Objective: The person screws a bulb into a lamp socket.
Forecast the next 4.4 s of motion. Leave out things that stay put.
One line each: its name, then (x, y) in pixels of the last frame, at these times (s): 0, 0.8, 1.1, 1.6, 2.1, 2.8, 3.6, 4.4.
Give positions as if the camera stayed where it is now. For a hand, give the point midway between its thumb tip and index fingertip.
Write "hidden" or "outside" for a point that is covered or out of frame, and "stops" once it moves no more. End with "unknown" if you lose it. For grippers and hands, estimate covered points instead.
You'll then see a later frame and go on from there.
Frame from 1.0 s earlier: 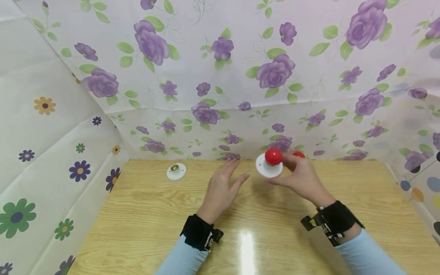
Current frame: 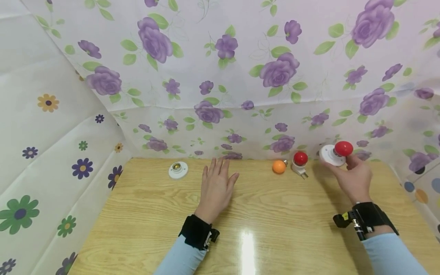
red bulb in round white socket: (337, 153) (327, 164) stops
right hand: (326, 158) (320, 169) (319, 170) (319, 170) (331, 157) (305, 155) (286, 174) (282, 176)

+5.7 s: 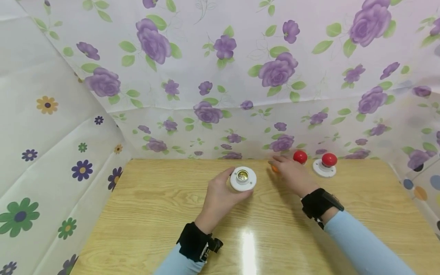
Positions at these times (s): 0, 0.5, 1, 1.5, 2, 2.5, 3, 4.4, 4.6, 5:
round white lamp socket: (243, 179) (244, 181) (244, 181) (244, 181) (246, 182) (248, 184) stops
orange bulb: (276, 168) (274, 171) (273, 167) (271, 163) (265, 158) (255, 166) (252, 174) stops
left hand: (241, 179) (242, 181) (242, 180) (242, 181) (243, 181) (248, 183) (250, 183) stops
right hand: (270, 166) (269, 167) (269, 168) (265, 163) (261, 158) (252, 166) (250, 174) stops

